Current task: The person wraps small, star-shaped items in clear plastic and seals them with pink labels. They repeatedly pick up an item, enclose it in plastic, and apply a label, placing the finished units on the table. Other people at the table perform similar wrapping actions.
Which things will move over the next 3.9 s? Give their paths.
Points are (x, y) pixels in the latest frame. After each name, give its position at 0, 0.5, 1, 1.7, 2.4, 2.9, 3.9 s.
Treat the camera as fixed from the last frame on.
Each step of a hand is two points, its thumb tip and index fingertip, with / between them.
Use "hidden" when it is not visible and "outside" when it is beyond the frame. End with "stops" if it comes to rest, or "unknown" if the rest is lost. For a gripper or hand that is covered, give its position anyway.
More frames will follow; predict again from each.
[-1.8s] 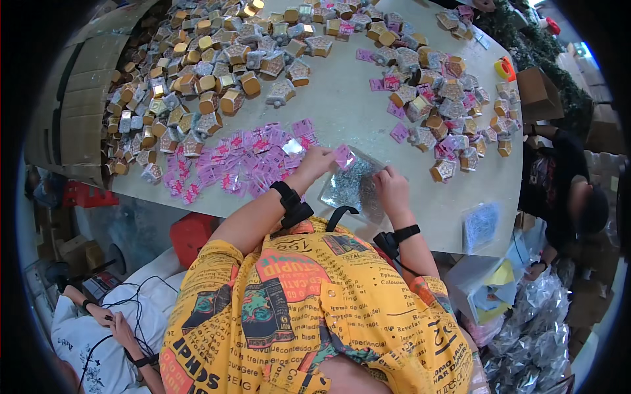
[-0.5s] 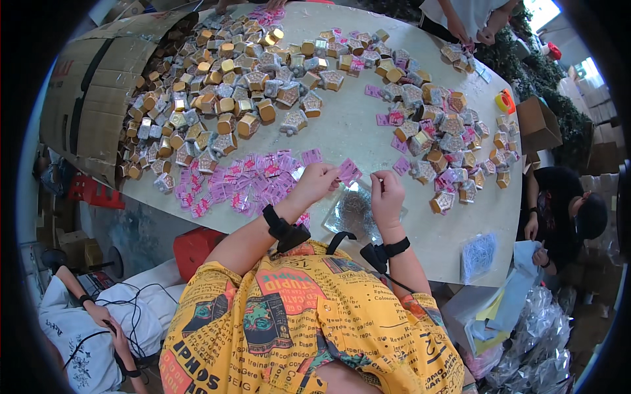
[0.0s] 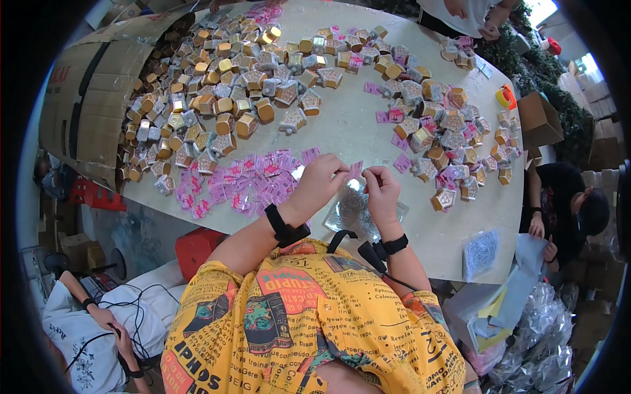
pink label: (355, 171) (350, 178) (348, 192) (341, 172) (334, 150) hidden hidden
gold and silver star-patterned ornament: (292, 121) (292, 121) (292, 121) (307, 124) (324, 128) (328, 131) (329, 135)
left hand: (345, 175)/(346, 169) (344, 173)/(345, 172) (338, 181)/(341, 177) (309, 123)/(306, 115) (314, 121)/(323, 123) (318, 124)/(323, 125) (325, 129)/(322, 132)
right hand: (366, 172)/(366, 175) (356, 173)/(354, 171) (350, 182)/(349, 184) (355, 177)/(353, 172) (340, 146)/(341, 144) (343, 147)/(343, 144) (346, 152)/(348, 150)

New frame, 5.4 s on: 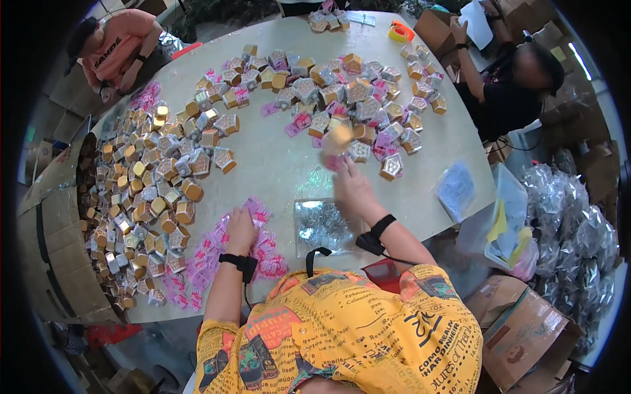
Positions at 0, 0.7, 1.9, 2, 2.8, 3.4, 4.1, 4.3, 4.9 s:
pink label: (333, 162) (219, 191) hidden hidden hidden hidden hidden hidden hidden
gold and silver star-patterned ornament: (337, 138) (240, 179) hidden hidden hidden hidden hidden hidden hidden
pink label: hidden hidden (250, 208) (250, 206) (280, 216) (267, 210) (273, 212) (281, 222) hidden
left hand: (254, 225)/(246, 209) (250, 220)/(246, 212) (253, 219)/(250, 219) (256, 219)/(251, 219) (265, 212)/(268, 211) (264, 210)/(269, 210) (265, 208)/(267, 208) (266, 217)/(268, 209) (270, 209)/(271, 212)
right hand: (344, 182)/(341, 164) (247, 193)/(234, 183) (331, 226)/(331, 223) (333, 226)/(333, 223) (288, 208)/(289, 207) (282, 204)/(283, 202) (275, 204)/(274, 201) (278, 206)/(279, 209) (282, 206)/(278, 203)

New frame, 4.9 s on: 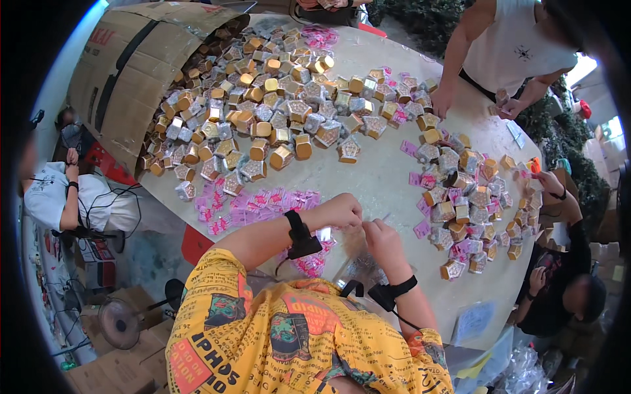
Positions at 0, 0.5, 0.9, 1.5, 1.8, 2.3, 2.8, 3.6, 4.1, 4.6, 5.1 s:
gold and silver star-patterned ornament: (348, 150) (359, 160) (369, 168) (396, 183) (392, 189) (372, 204) (370, 207) (371, 212) (372, 214) (370, 216) (371, 219)
left hand: (356, 225)/(354, 227) (363, 157)/(354, 141) (355, 161)/(352, 156) (394, 195)/(394, 178) (379, 198)/(385, 179) (363, 213)/(373, 191) (359, 215)/(370, 195) (350, 212)/(366, 195) (351, 213)/(368, 197) stops
right hand: (368, 232)/(368, 227) (377, 232)/(379, 229) (391, 222)/(391, 220) (406, 237)/(403, 236) (418, 228)/(418, 227) (395, 225)/(396, 222) (394, 228)/(397, 228) (395, 231)/(397, 232) (394, 232)/(397, 233) (392, 231)/(395, 230) (388, 232)/(389, 231)

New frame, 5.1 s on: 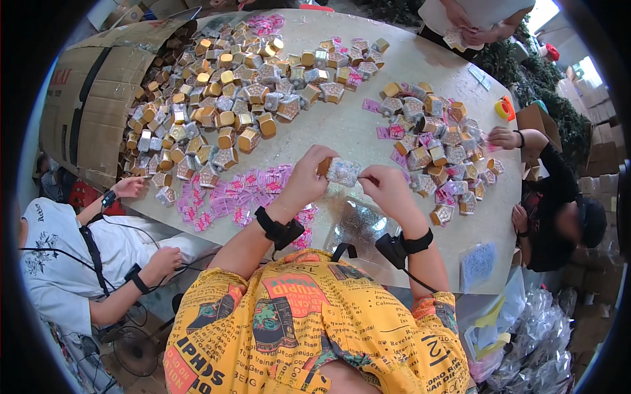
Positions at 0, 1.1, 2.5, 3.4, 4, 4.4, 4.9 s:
gold and silver star-patterned ornament: (340, 171) (417, 181) hidden hidden hidden hidden hidden
pink label: hidden hidden (349, 179) (356, 185) (354, 203) (352, 204) (353, 210)
left hand: (322, 176)/(335, 157) (307, 190)/(309, 173) (346, 176)/(342, 178) (353, 183)/(348, 183) (359, 201)/(351, 194) (352, 195)/(351, 193) (346, 198)/(356, 188)
right hand: (362, 181)/(363, 181) (414, 187)/(423, 174) (383, 211)/(389, 210) (373, 207)/(377, 207) (371, 194)/(370, 196) (360, 192)/(356, 191) (352, 200)/(352, 204)

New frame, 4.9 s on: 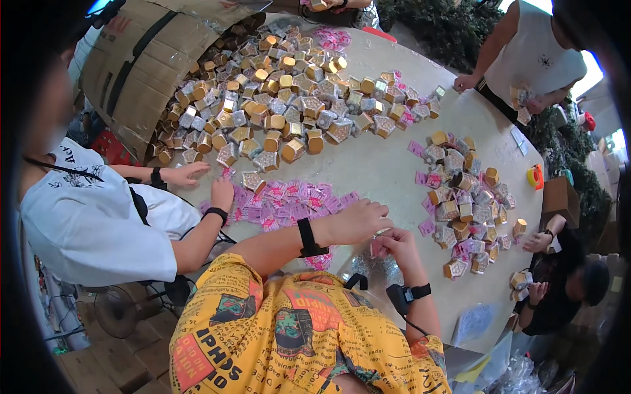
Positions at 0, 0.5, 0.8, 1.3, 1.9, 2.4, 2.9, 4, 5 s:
gold and silver star-patterned ornament: (314, 141) (314, 141) (314, 141) (314, 141) (329, 145) (340, 149) (376, 182) (381, 200) (383, 213)
left hand: (376, 233)/(388, 226) (374, 228)/(379, 223) (373, 228)/(380, 223) (368, 227)/(365, 222) (320, 136)/(308, 129) (325, 153)/(328, 143) (377, 197)/(382, 170) (371, 204)/(386, 187) (372, 214)/(386, 200)
right hand: (380, 236)/(378, 240) (376, 232)/(375, 236) (377, 231)/(375, 236) (375, 232)/(374, 228) (382, 231)/(383, 229) (389, 221)/(389, 218) (408, 206)/(410, 203) (399, 214)/(402, 213) (395, 219)/(393, 221)

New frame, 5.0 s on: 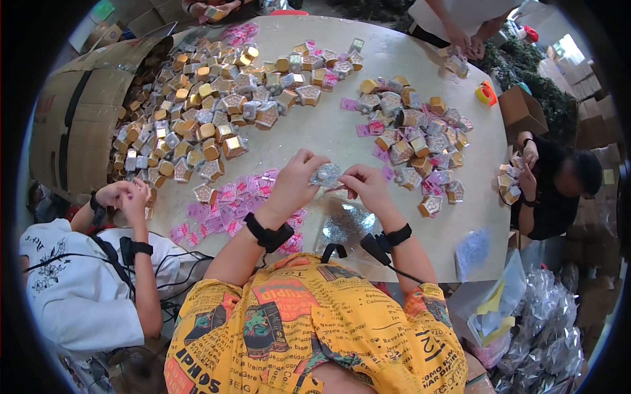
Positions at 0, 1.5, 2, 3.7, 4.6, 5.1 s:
pink label: hidden (299, 168) (290, 183) (338, 191) hidden hidden
left hand: (317, 181)/(325, 162) (305, 172)/(300, 159) (290, 168)/(291, 163) (331, 189)/(329, 184) (324, 198)/(320, 196) (318, 194)/(316, 199)
right hand: (342, 178)/(341, 180) (354, 229)/(355, 226) (357, 231)/(360, 230) (352, 179)/(351, 179) (332, 198)/(331, 197) (329, 201)/(327, 197)

